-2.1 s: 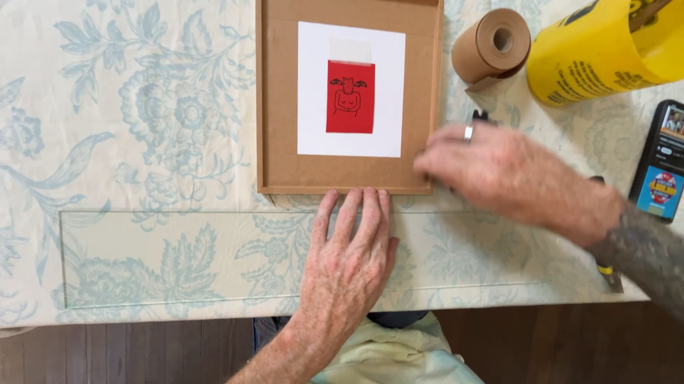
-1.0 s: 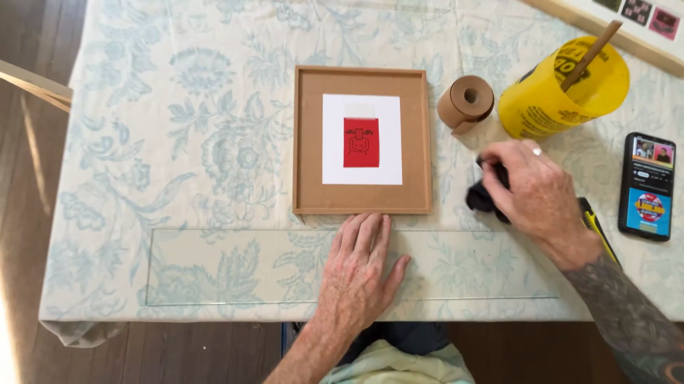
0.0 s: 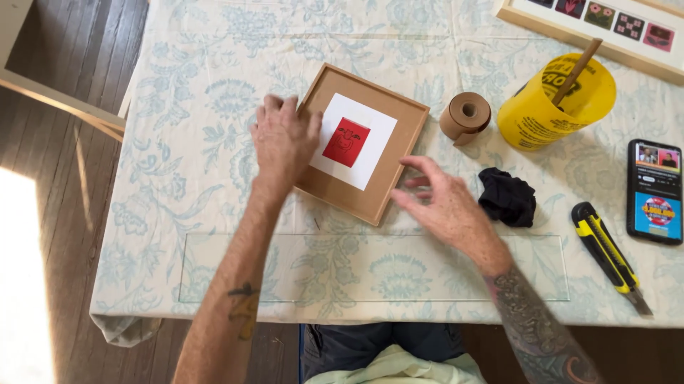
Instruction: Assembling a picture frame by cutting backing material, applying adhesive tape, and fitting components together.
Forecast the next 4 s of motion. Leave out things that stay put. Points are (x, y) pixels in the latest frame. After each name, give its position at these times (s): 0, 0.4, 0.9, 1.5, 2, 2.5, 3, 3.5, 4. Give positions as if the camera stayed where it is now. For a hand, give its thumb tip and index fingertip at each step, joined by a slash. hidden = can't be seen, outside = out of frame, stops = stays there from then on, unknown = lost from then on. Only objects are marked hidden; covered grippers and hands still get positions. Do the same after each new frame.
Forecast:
square wooden picture frame with brown backing: (352, 142) (347, 146) (346, 141) (340, 122) (347, 118) (347, 115) (349, 119) (346, 119) (342, 128)
left hand: (323, 120)/(307, 110) (408, 132)/(412, 120) (307, 199)/(294, 206) (294, 84)/(292, 88) (378, 76)/(387, 71) (336, 53)/(347, 46) (298, 85)/(291, 100) (304, 183)/(284, 161) (274, 167)/(278, 175)
right hand: (393, 198)/(403, 162) (454, 214)/(448, 199) (377, 121)/(387, 92) (360, 186)/(377, 145) (363, 234)/(351, 206) (391, 239)/(380, 221) (399, 227)/(391, 208) (390, 186)/(407, 135) (422, 173)/(423, 138)

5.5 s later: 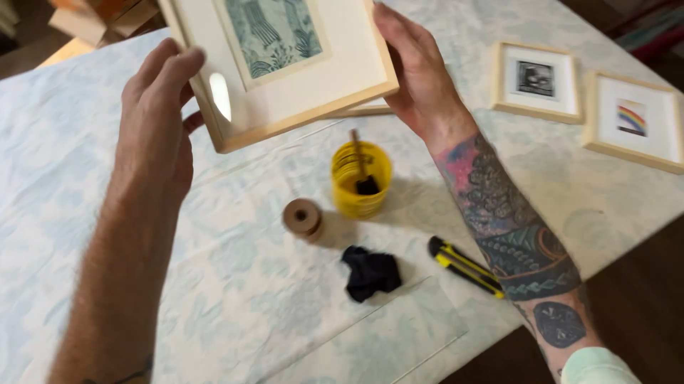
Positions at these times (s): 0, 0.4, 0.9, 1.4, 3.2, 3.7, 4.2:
square wooden picture frame with brown backing: (276, 37) outside (438, 13) (428, 32) hidden (427, 5) (426, 22)
left hand: (196, 61)/(196, 63) (238, 98)/(222, 82) (184, 155)/(195, 155) (263, 116)/(272, 119) (259, 145)/(263, 147) (258, 147)/(263, 149) (267, 136)/(271, 140)
right hand: (374, 21)/(352, 13) outside (477, 13)/(475, 12) (463, 41)/(462, 36) unknown

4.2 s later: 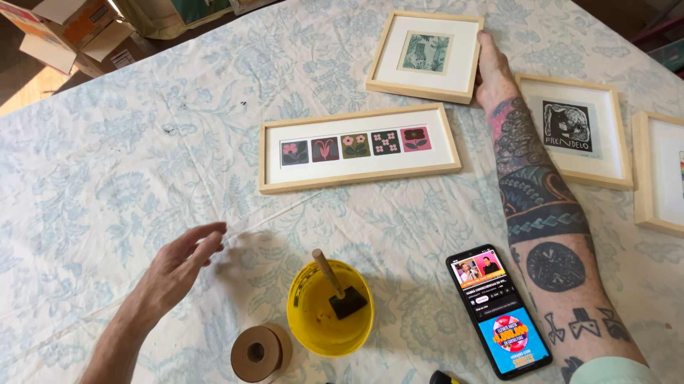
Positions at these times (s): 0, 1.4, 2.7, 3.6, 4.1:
square wooden picture frame with brown backing: (425, 55) outside hidden hidden hidden
black cloth: outside outside outside (405, 341) (405, 341)
long wooden picture frame with flower prints: (357, 146) outside outside outside outside
left hand: (215, 236)/(228, 226) outside outside outside outside
right hand: (483, 32)/(465, 48) outside outside outside outside

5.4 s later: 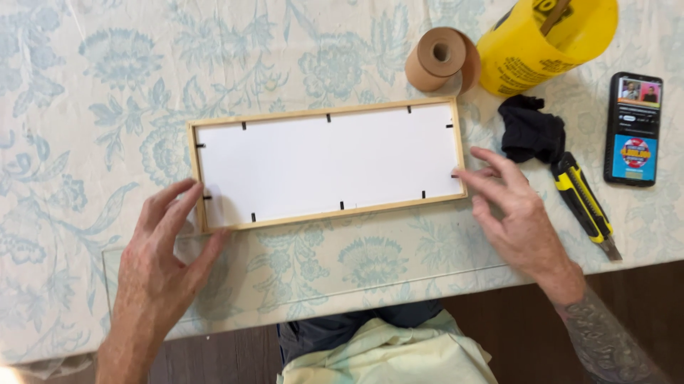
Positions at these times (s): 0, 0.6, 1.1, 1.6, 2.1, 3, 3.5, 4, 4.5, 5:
left hand: (222, 233)/(203, 183) (233, 232)/(225, 206) (242, 225)/(242, 217) (241, 234)/(210, 204) (237, 226)/(203, 201) (235, 188)/(197, 150) (202, 186)/(183, 148) (225, 185)/(196, 136) (260, 206)/(228, 144) (394, 130)/(379, 49)
right hand: (482, 194)/(464, 169) (437, 210)/(419, 190) (405, 219)/(393, 191) (360, 222)/(338, 205) (358, 218)/(336, 201) (346, 186)/(337, 164) (333, 167)/(320, 142) (340, 158)/(325, 124) (427, 154)/(424, 129) (429, 166)/(420, 136)

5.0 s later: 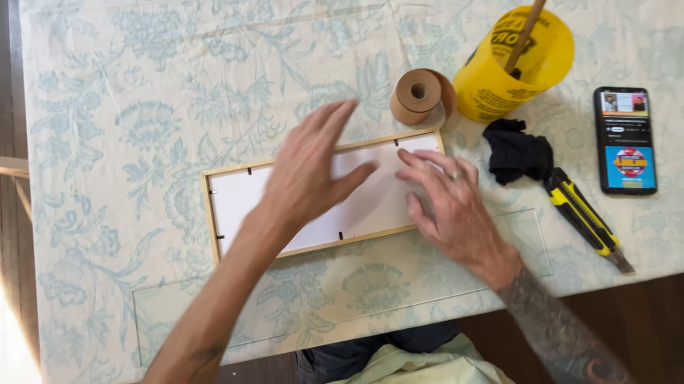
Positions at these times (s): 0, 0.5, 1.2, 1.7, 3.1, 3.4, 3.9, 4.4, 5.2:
roll of brown paper tape: (417, 97) (425, 89) (317, 225) (320, 222) (335, 225) (336, 225) (342, 223) (425, 206) (499, 196)
left hand: (375, 167)/(354, 100) (434, 110)/(425, 71) (228, 223)/(246, 195) (216, 249)/(198, 226) (217, 272)/(217, 254) (216, 275)/(220, 254) (223, 274)/(225, 252) (222, 280)/(232, 251) (239, 265)/(234, 260)
right hand: (412, 195)/(400, 169) (473, 237)/(471, 224) (311, 257)/(309, 194) (318, 249)/(310, 200) (342, 247)/(331, 203) (339, 249)/(327, 204) (340, 252)/(325, 206) (427, 232)/(411, 188) (504, 218)/(483, 174)

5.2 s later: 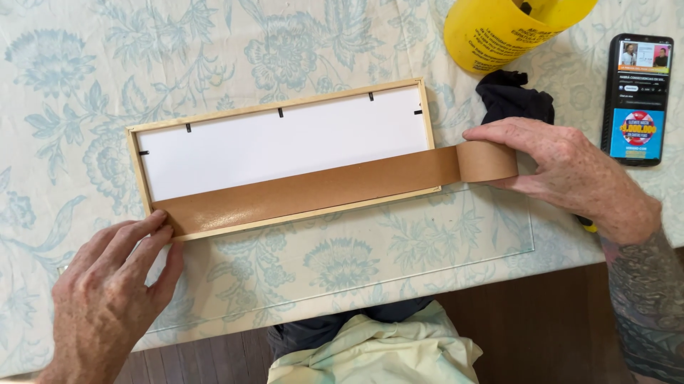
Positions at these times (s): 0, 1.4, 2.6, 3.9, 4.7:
roll of brown paper tape: (487, 161) (480, 163) (475, 174) hidden (465, 171)
left hand: (177, 236)/(171, 231) (176, 227)/(167, 222) stops
right hand: (490, 186)/(471, 133) (499, 183)/(464, 133) (446, 188)/(433, 153) (422, 161)/(422, 155) (427, 182)/(421, 150)

